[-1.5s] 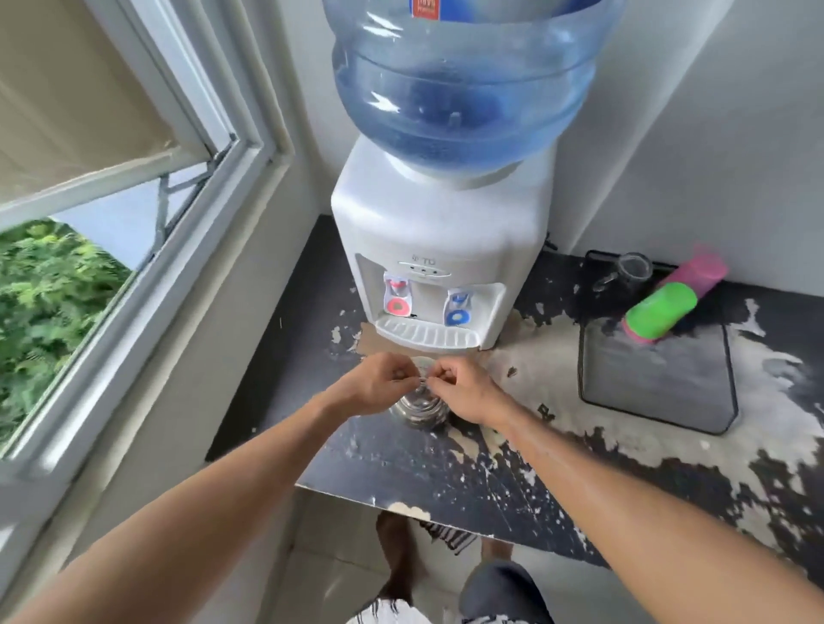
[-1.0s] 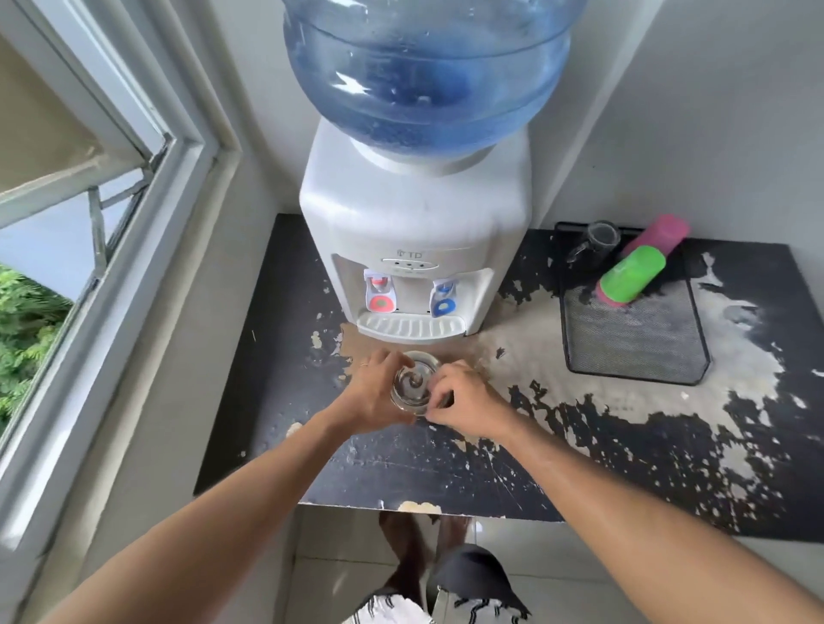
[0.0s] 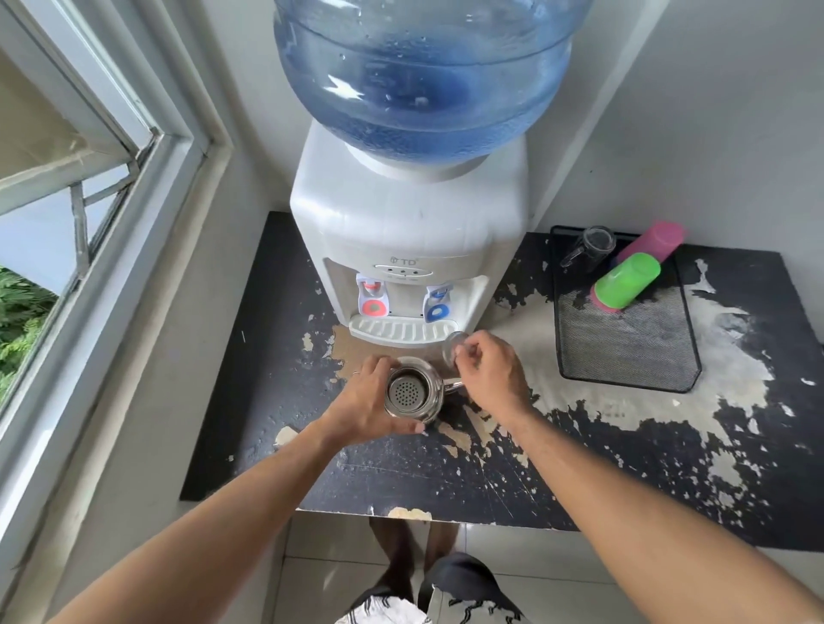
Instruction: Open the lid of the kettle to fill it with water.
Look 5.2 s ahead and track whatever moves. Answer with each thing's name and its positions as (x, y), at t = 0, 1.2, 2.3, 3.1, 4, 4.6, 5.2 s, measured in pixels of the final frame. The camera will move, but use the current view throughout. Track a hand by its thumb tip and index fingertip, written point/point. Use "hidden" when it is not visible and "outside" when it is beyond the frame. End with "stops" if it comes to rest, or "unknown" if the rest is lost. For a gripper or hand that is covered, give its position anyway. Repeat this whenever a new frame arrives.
small steel kettle: (412, 390) (411, 388) (434, 344) (428, 345) stops
round steel kettle lid: (457, 349) hidden (487, 399) stops
left hand: (427, 431)/(399, 369) (412, 403)/(362, 357) (414, 337)/(421, 350) (413, 327)/(409, 342) (412, 321)/(401, 338) stops
right hand: (461, 348)/(465, 352) (437, 369)/(448, 354) (458, 315)/(462, 313) (442, 301)/(452, 304) stops

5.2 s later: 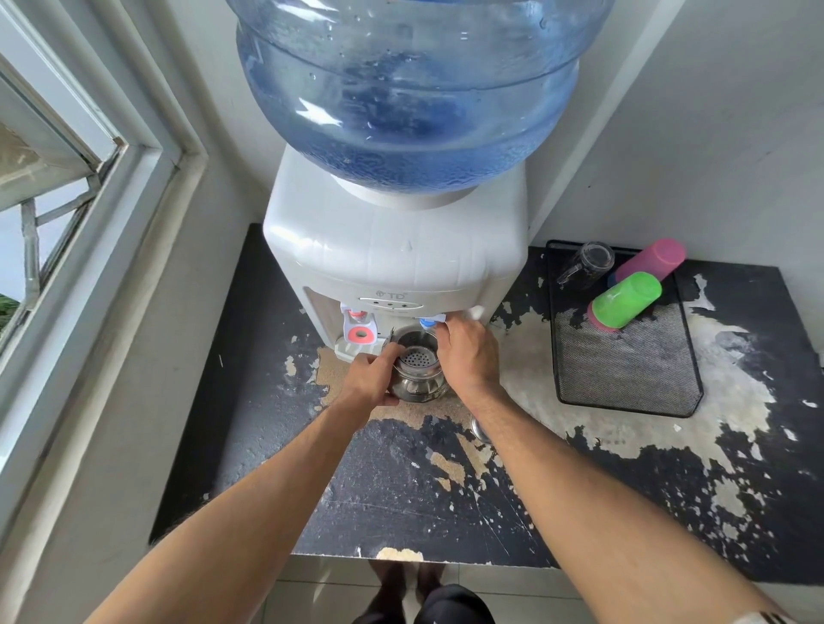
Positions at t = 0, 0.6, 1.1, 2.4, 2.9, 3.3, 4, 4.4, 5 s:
small steel kettle: (417, 368) (417, 369) (418, 368) (417, 369) (420, 387) (423, 410) (420, 415) (419, 419) (411, 422)
round steel kettle lid: (479, 430) (479, 430) (479, 430) (479, 430) (479, 430) (491, 426) (493, 387) (432, 404) (414, 412)
blue dispenser tap lever: (430, 322) (431, 321) (431, 321) (427, 326) (426, 339) stops
left hand: (399, 346)/(392, 363) (400, 347)/(387, 363) (399, 348)/(389, 364) (399, 350)/(388, 365) (405, 382)/(395, 386) (405, 410)/(396, 408) (408, 417)/(403, 417) (399, 424)/(386, 414) (396, 421)/(395, 432)
right hand: (438, 323)/(442, 324) (440, 323)/(441, 323) (439, 323)/(441, 326) (435, 328)/(441, 334) (480, 367)/(479, 373) (496, 420)/(495, 416) (499, 391)/(501, 377) (440, 406)/(438, 399) (422, 414)/(418, 405)

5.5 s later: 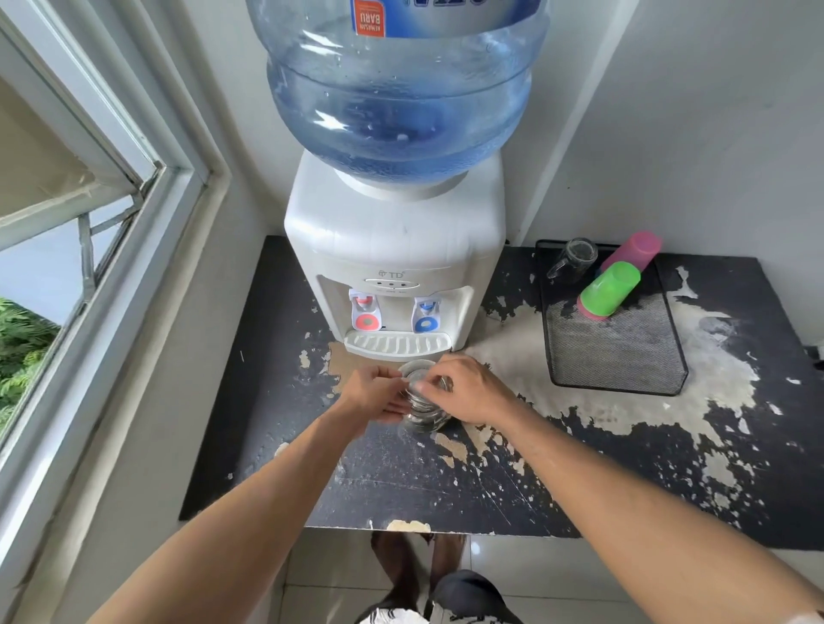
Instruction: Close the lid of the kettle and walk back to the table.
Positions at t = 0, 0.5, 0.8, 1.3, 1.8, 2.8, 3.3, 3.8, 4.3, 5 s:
small steel kettle: (421, 400) (421, 399) (420, 399) (439, 404) (611, 447) outside outside outside outside outside
round steel kettle lid: (421, 389) (422, 390) (421, 390) (441, 395) (634, 441) outside outside hidden hidden outside
left hand: (405, 383)/(405, 388) (405, 368)/(406, 384) (406, 367)/(404, 378) (438, 361)/(434, 386) (625, 394)/(613, 415) outside outside unknown
right hand: (416, 386)/(423, 388) (431, 392)/(440, 395) (429, 387)/(435, 388) (444, 384)/(445, 381) (632, 407)/(652, 433) outside outside unknown

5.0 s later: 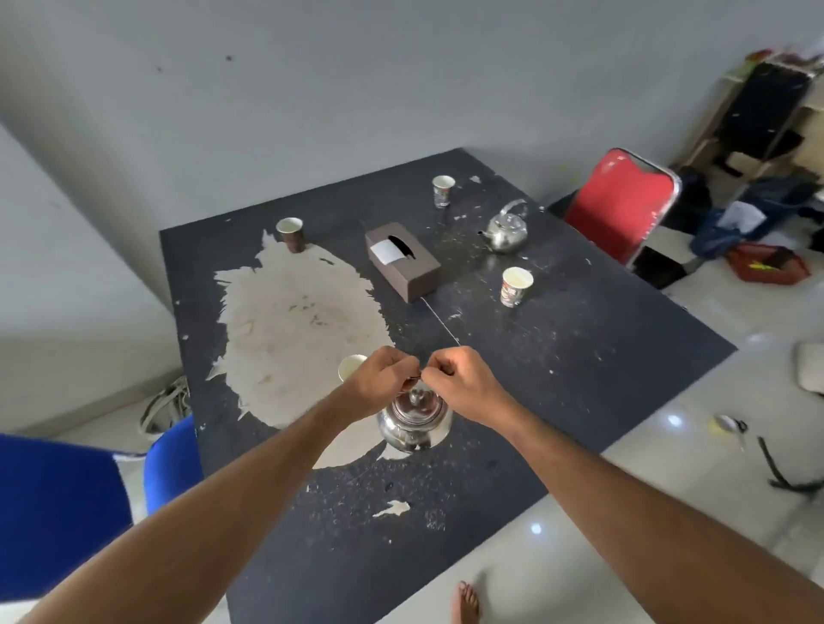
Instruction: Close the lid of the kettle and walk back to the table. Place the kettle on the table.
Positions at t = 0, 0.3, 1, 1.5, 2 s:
small steel kettle: (415, 417) (389, 380) (308, 299) (291, 291) (287, 298)
round steel kettle lid: (416, 404) (388, 367) (304, 288) (287, 283) (285, 292)
left hand: (415, 369)/(401, 386) (380, 332)/(370, 352) (294, 260)/(304, 275) (277, 267)/(278, 280) (274, 279)/(275, 286)
right hand: (426, 374)/(445, 390) (389, 335)/(409, 348) (304, 263)/(311, 275) (284, 267)/(286, 270) (284, 278)/(286, 281)

